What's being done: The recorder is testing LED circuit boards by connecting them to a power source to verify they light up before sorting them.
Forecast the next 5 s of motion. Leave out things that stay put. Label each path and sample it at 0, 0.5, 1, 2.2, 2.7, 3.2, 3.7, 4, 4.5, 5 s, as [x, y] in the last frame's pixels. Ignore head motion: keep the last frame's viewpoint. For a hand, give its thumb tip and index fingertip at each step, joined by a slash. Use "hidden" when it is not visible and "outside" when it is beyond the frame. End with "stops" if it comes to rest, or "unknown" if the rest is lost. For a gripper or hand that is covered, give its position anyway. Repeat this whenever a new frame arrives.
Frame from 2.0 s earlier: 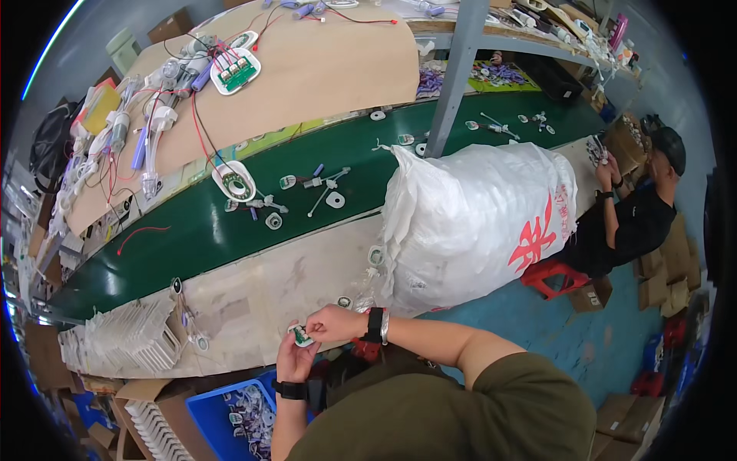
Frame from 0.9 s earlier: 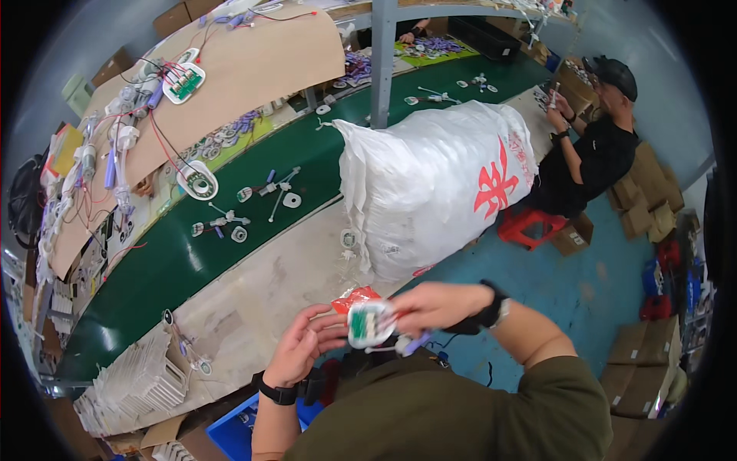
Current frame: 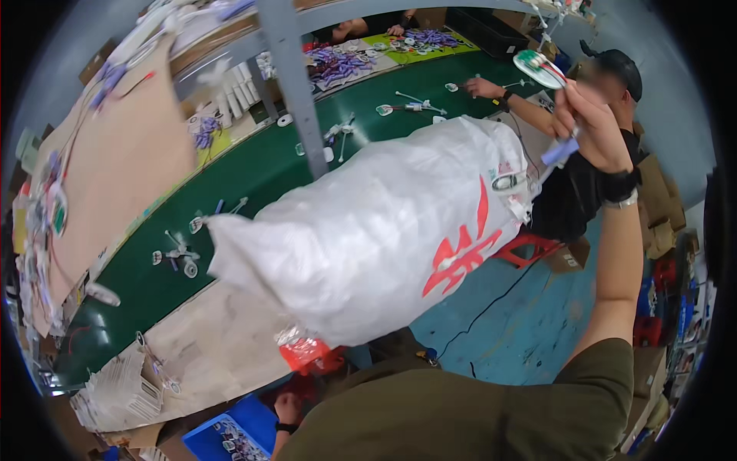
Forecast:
wired LED circuit board assembly: [555, 144] [466, 82] [455, 75] [414, 67] [414, 67] hidden hidden hidden hidden hidden
wired LED circuit board assembly: [177, 254] [177, 254] [177, 254] [177, 254] [177, 254] [177, 254] [177, 254] [166, 258] [165, 283] [236, 365]
left hand: [291, 392]/[295, 392] [322, 381]/[325, 384] [331, 392]/[328, 394] [337, 372]/[331, 371] [325, 382]/[323, 381] [276, 415]/[275, 412] [271, 430]/[272, 428] [294, 434]/[297, 432] [273, 426]/[274, 424] [212, 374]/[225, 368]
right hand: [571, 87]/[565, 104] [466, 53]/[466, 60] [455, 47]/[454, 52] [448, 89]/[448, 91] [454, 91]/[453, 93] [269, 407]/[263, 399] [197, 318]/[198, 314] [160, 268]/[156, 253] [155, 293]/[152, 290] [232, 373]/[223, 371]

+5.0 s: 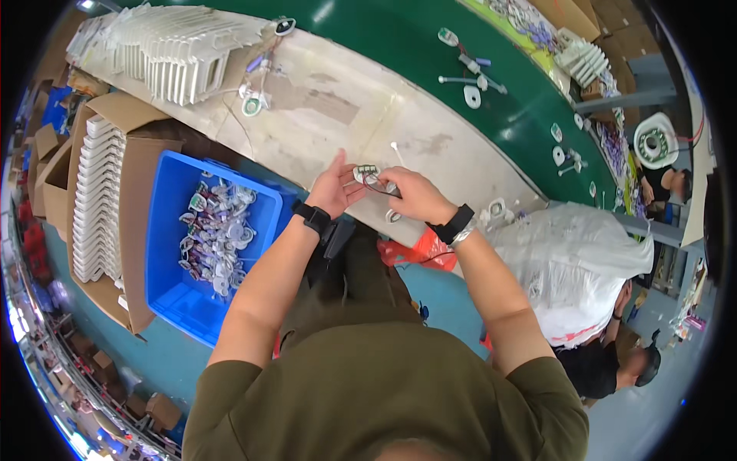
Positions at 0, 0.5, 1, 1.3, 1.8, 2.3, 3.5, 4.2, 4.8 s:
wired LED circuit board assembly: [378, 182] [379, 187] [373, 178] [375, 177] [375, 175] [375, 176] [533, 269] [609, 351] [614, 358]
left hand: [342, 157]/[354, 166] [360, 181]/[362, 189] [329, 176]/[329, 184] [329, 176]/[330, 182] [329, 176]/[330, 180] [330, 178]/[330, 181] [586, 300]/[593, 285] [625, 392]/[636, 378] [623, 388]/[632, 382]
right hand: [394, 197]/[383, 181] [415, 197]/[399, 184] [406, 218]/[416, 201] [408, 218]/[417, 198] [425, 199]/[410, 193] [425, 197]/[410, 192] [510, 288]/[525, 272] [597, 359]/[600, 343] [602, 366]/[606, 356]

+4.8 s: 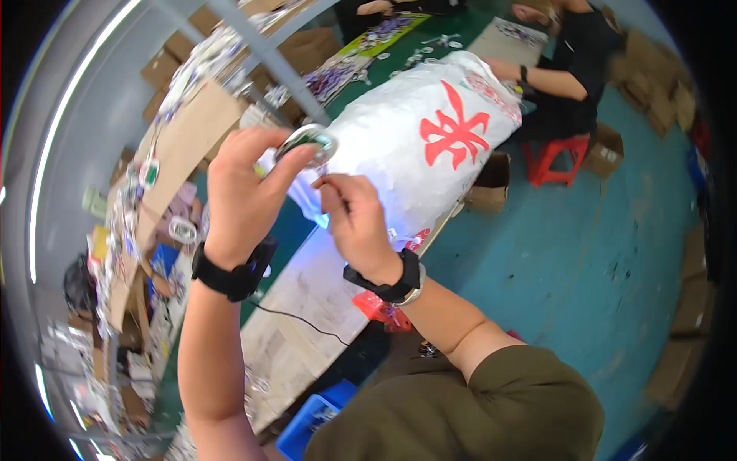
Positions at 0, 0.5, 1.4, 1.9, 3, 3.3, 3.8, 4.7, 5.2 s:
wired LED circuit board assembly: [316, 173] [332, 147] [329, 126] [341, 124] [269, 206] [238, 291] [246, 353] [253, 354] [262, 357]
left hand: [304, 155]/[292, 147] [315, 126]/[312, 124] [317, 112]/[314, 103] [337, 118]/[333, 97] [251, 201]/[246, 189] [226, 289]/[219, 284] [229, 356]/[234, 351] [233, 356]/[241, 353] [244, 361]/[249, 359]
right hand: [325, 190]/[321, 186] [337, 176]/[336, 170] [340, 155]/[338, 150] [347, 152]/[347, 147] [282, 231]/[282, 225] [259, 301]/[256, 301] [258, 354]/[261, 357] [260, 354]/[265, 357] [271, 359]/[276, 359]

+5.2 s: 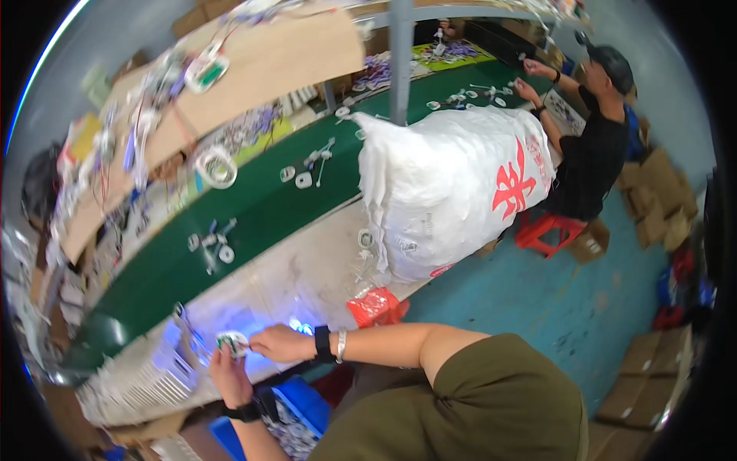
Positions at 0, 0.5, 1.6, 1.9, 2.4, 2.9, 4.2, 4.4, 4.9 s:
wired LED circuit board assembly: [244, 343] [275, 330] [264, 361] [246, 343] [245, 342] [249, 342] [254, 352] [256, 354] [243, 371]
wired LED circuit board assembly: [214, 241] [214, 241] [214, 241] [214, 241] [212, 238] [206, 240] [301, 266] stops
left hand: [223, 344]/[228, 342] [252, 325]/[259, 322] [241, 360]/[250, 355] [232, 345]/[241, 340] [237, 360]/[240, 355] [238, 359]/[244, 355] [227, 364]/[232, 364] [227, 369]/[234, 368] [211, 388]/[216, 383]
right hand: [255, 348]/[259, 348] [288, 339]/[286, 339] [277, 363]/[276, 360] [248, 305]/[248, 302] [191, 248]/[190, 235] [187, 240]/[190, 240] [308, 343]/[300, 333] [313, 352]/[298, 338] [292, 338]/[293, 341]

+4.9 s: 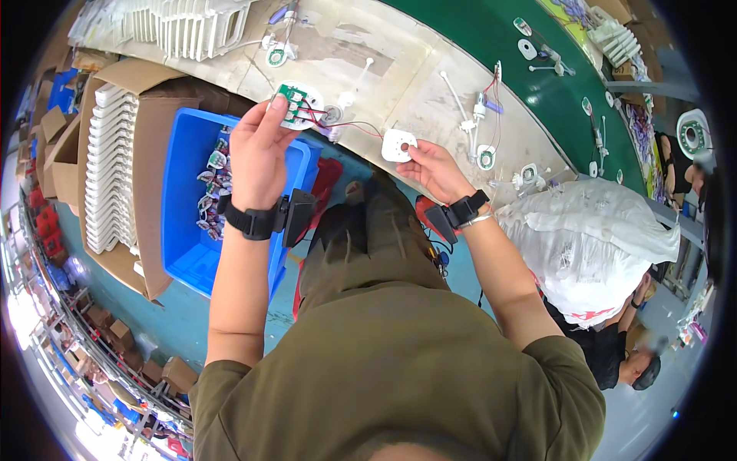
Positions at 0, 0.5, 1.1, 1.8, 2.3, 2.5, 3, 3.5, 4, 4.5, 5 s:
wired LED circuit board assembly: [329, 116] [214, 207] [178, 270] [188, 245] [197, 236] [199, 227] [200, 242] [209, 206] [224, 159] hidden hidden
wired LED circuit board assembly: [480, 109] [480, 109] [480, 109] [480, 109] [480, 109] [480, 109] [480, 109] [480, 109] [480, 109] [478, 106] [430, 113]
left hand: [276, 101]/[288, 100] [136, 224]/[147, 207] [129, 292]/[131, 277] [129, 256]/[135, 242] [138, 235]/[145, 219] [139, 233]/[146, 219] [159, 247]/[166, 237] [181, 197]/[188, 192] [213, 156]/[217, 157] [247, 158]/[253, 159] [404, 104]/[412, 112]
right hand: [410, 149]/[399, 147] [329, 183]/[316, 178] [269, 237]/[262, 234] [301, 222]/[287, 214] [318, 216]/[304, 203] [318, 213]/[304, 202] [340, 199]/[334, 194] [395, 182]/[390, 181] [441, 166]/[437, 164] [479, 77]/[491, 81] [436, 122]/[439, 118]

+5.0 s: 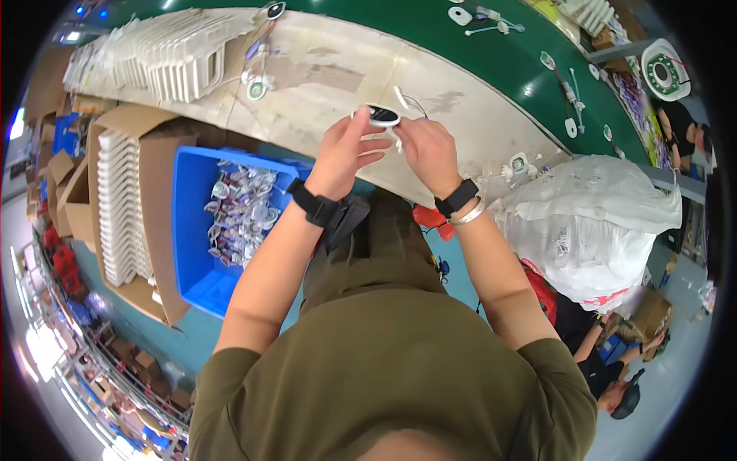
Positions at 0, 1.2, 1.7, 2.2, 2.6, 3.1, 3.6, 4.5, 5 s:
wired LED circuit board assembly: [394, 122] [258, 179] [231, 196] [211, 209] [216, 211] [216, 213] [216, 217] [203, 248] [214, 205]
left hand: [365, 118]/[377, 123] [180, 201]/[208, 171] [137, 225]/[156, 197] [122, 225]/[131, 202] [132, 226]/[141, 204] [134, 227]/[142, 205] [137, 231]/[144, 210] [183, 247]/[189, 237] [202, 195]/[201, 198]
right hand: [402, 129]/[404, 124] [330, 221]/[333, 167] [340, 208]/[326, 203] [359, 196]/[336, 195] [360, 197]/[340, 193] [358, 203]/[340, 194] [355, 199]/[334, 193] [369, 197]/[362, 194] [389, 178]/[384, 178]

